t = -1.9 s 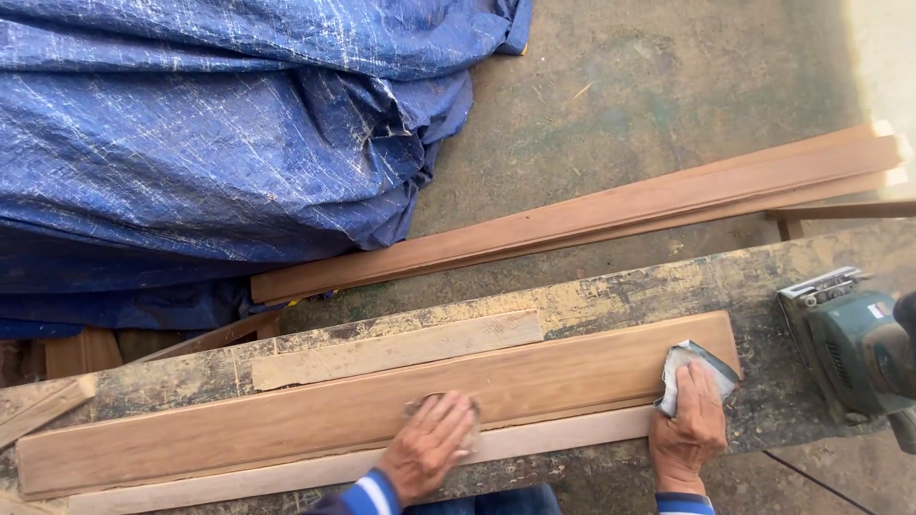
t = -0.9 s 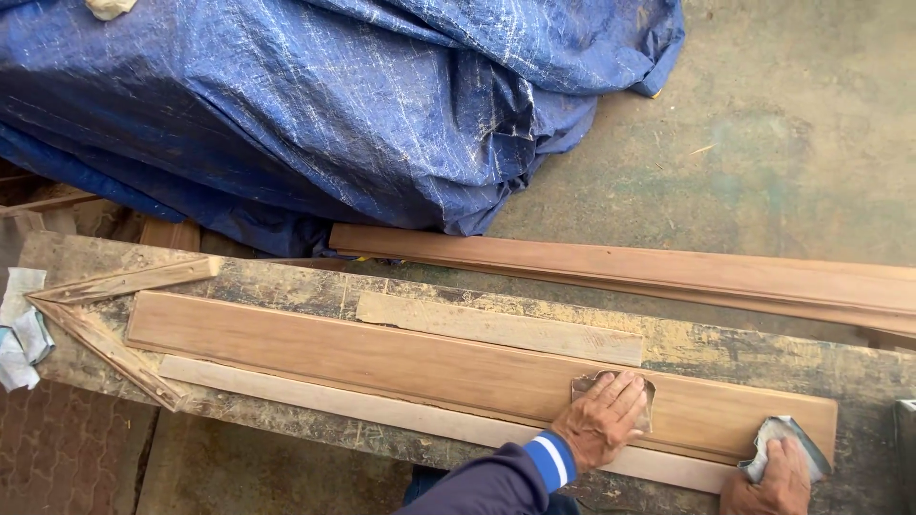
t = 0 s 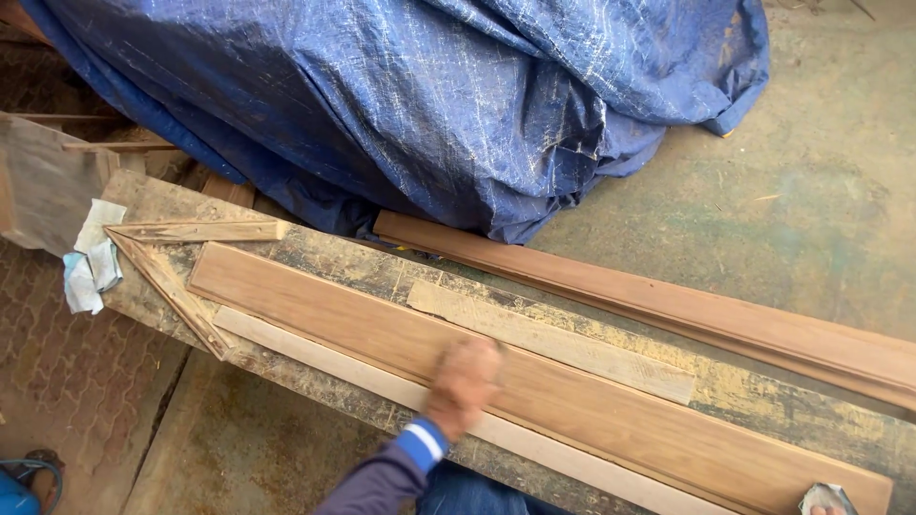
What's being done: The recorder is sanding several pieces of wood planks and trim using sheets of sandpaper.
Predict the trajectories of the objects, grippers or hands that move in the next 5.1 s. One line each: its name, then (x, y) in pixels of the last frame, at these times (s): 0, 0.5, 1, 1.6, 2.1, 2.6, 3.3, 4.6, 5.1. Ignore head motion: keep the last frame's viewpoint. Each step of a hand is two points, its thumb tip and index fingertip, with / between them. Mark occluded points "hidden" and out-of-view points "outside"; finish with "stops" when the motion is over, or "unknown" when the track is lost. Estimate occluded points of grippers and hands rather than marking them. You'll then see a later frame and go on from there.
brown folded sandpaper: (475, 365) (532, 364) (540, 374) (529, 396) (483, 386) (504, 387) (508, 381) (535, 392) (536, 405)
left hand: (496, 392)/(496, 368) (543, 381)/(536, 351) (566, 397)/(559, 369) (547, 421)/(544, 387) (506, 415)/(515, 381) (516, 416)/(536, 393) (516, 410)/(543, 388) (548, 424)/(568, 397) (545, 441)/(569, 413)

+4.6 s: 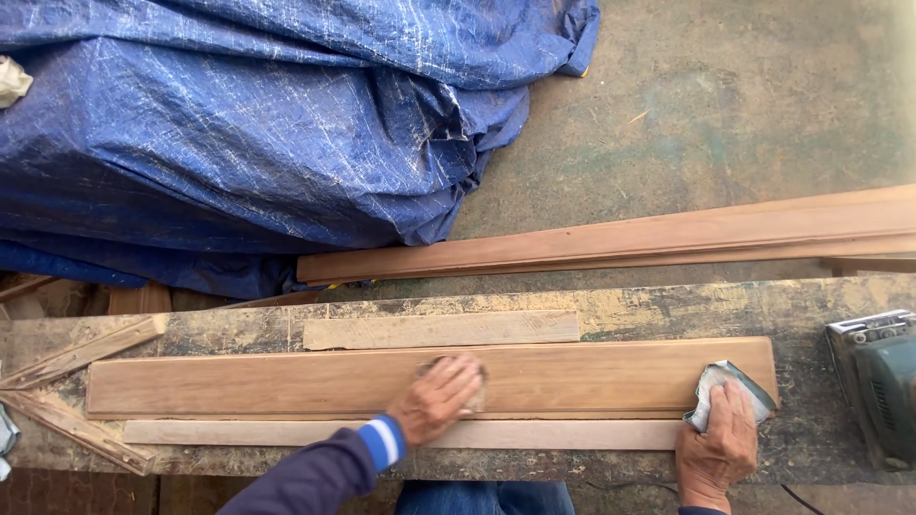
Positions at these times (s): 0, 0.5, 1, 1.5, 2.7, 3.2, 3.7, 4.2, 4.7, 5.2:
brown folded sandpaper: (454, 383) (456, 395) (670, 381) (732, 393) (434, 373) (429, 378) (637, 364) (346, 382) (339, 383) (339, 383)
white and blue folded sandpaper: (730, 395) (726, 391) (795, 483) outside (596, 498) (639, 508) outside (615, 420) (476, 374) (476, 384)
left hand: (477, 408)/(483, 376) (476, 426)/(486, 390) (671, 412)/(693, 385) (714, 411)/(751, 397) (438, 398)/(460, 372) (439, 404)/(459, 375) (632, 384)/(659, 362) (351, 405)/(368, 375) (336, 416)/(355, 386) (335, 415)/(354, 386)
right hand: (711, 406)/(714, 386) (705, 411)/(710, 383) (787, 482)/(803, 472) outside (594, 496)/(607, 486) (635, 505)/(648, 497) (682, 514)/(696, 502) (614, 432)/(620, 411) (474, 383)/(475, 365) (472, 390)/(474, 374)

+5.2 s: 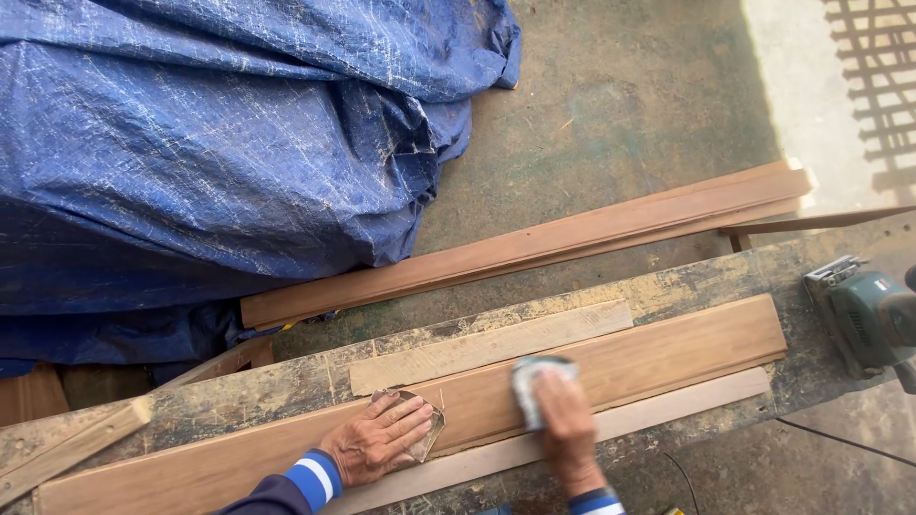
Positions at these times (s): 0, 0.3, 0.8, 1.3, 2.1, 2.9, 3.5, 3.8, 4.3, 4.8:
brown folded sandpaper: (408, 422) (409, 422) (408, 420) (407, 421) (514, 404) (597, 395) (573, 404) (606, 393) (440, 397) (259, 471)
white and blue folded sandpaper: (544, 388) (542, 375) (583, 357) (616, 386) (718, 369) (717, 368) (711, 372) (707, 371) (647, 364) (563, 356)
left hand: (413, 458)/(428, 420) (413, 459)/(429, 421) (414, 459)/(428, 420) (412, 458)/(427, 419) (526, 433)/(540, 399) (608, 419)/(612, 390) (601, 431)/(597, 396) (617, 419)/(613, 380) (474, 397)/(463, 383) (298, 475)/(275, 446)
right hand: (540, 395)/(541, 378) (529, 379)/(542, 366) (568, 365)/(580, 354) (599, 390)/(609, 379) (703, 382)/(707, 361) (701, 379)/(706, 360) (695, 394)/(702, 367) (698, 359)/(701, 339) unknown

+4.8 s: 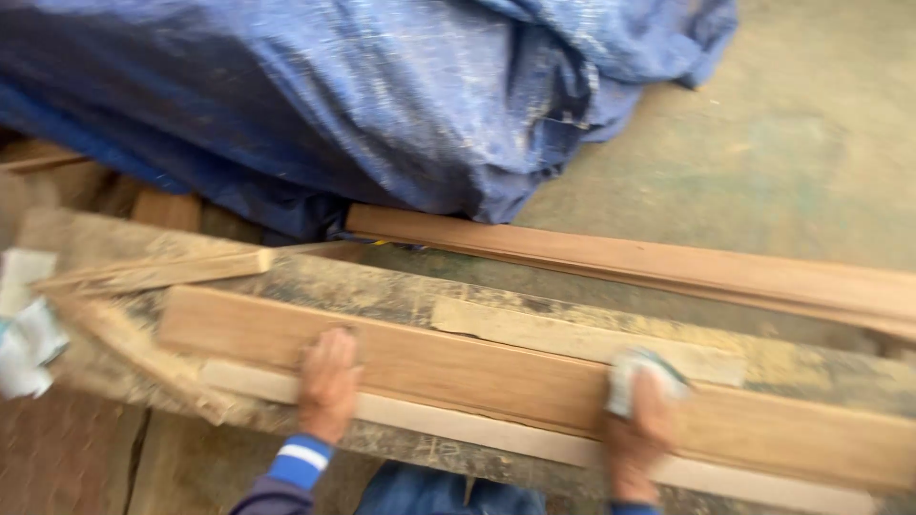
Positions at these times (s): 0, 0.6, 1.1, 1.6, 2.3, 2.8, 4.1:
wide wooden plank with molded edges: (522, 386) (522, 386) (522, 386) (522, 386) (413, 374) (425, 378) (513, 376)
brown folded sandpaper: (332, 352) (318, 345) (356, 379) outside (39, 318) stops
white and blue folded sandpaper: (644, 382) (883, 463) hidden hidden (446, 397) (479, 431) (489, 422)
left hand: (359, 371)/(352, 338) (346, 356)/(332, 329) (366, 395)/(360, 365) (13, 337)/outside (197, 315)/(194, 293) (218, 287)/(202, 278) (255, 280)/(258, 274)
right hand: (623, 386)/(641, 370) (855, 462)/(864, 447) unknown

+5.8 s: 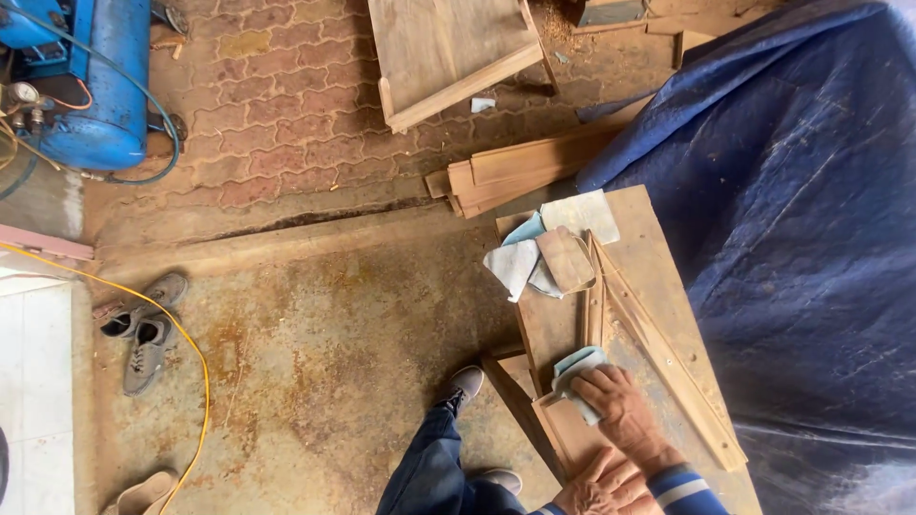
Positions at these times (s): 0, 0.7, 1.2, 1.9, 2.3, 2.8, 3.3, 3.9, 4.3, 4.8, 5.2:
wide wooden plank with molded edges: (630, 501) hidden hidden outside outside outside outside outside outside outside outside
white and blue folded sandpaper: (581, 381) (574, 384) (557, 402) (586, 388) (650, 373) (586, 393) (655, 465) outside (646, 514) (565, 448) (565, 433)
right hand: (574, 400)/(557, 386) (565, 413)/(541, 399) (570, 427)/(550, 397) (578, 412)/(559, 391) (635, 400)/(623, 385) (570, 420)/(556, 395) (651, 486)/(657, 457) outside outside/(660, 511) (552, 480)/(568, 451) (546, 462)/(557, 435)

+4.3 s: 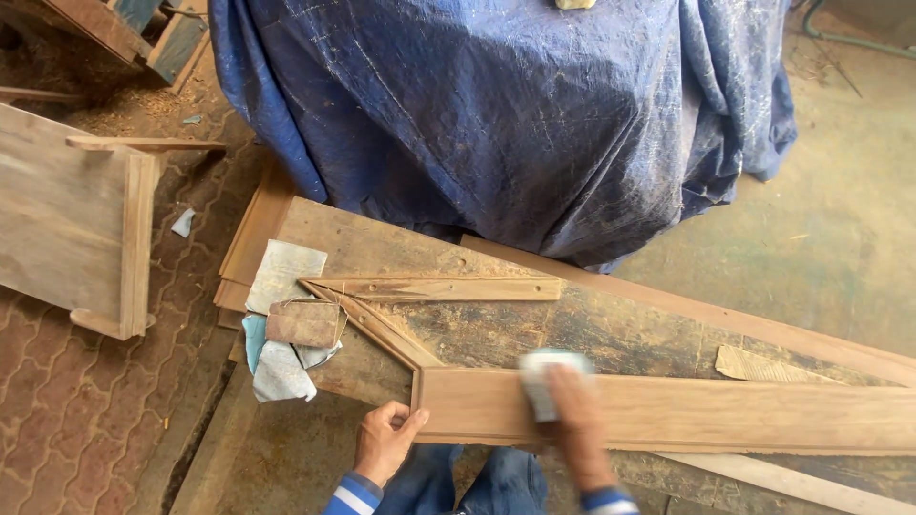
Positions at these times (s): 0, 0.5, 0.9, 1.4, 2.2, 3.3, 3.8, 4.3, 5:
wide wooden plank with molded edges: (723, 416) (698, 417) (676, 411) (671, 408) (690, 411) (503, 379) (481, 371) (582, 382) (704, 408)
white and blue folded sandpaper: (552, 381) (454, 431) (442, 423) (439, 426) (539, 436) (432, 405) hidden hidden (480, 428)
left hand: (425, 412)/(414, 421) (427, 387)/(414, 390) (434, 384)/(413, 387) (435, 383)/(413, 387) (434, 383)/(412, 389) (432, 379)/(407, 374) (441, 377)/(414, 374) (442, 379)/(415, 374) (441, 375)/(419, 381)
right hand: (554, 402)/(553, 371) (472, 460)/(455, 433) (453, 459)/(436, 434) (449, 458)/(434, 440) (546, 460)/(528, 437) (439, 418)/(428, 407) unknown

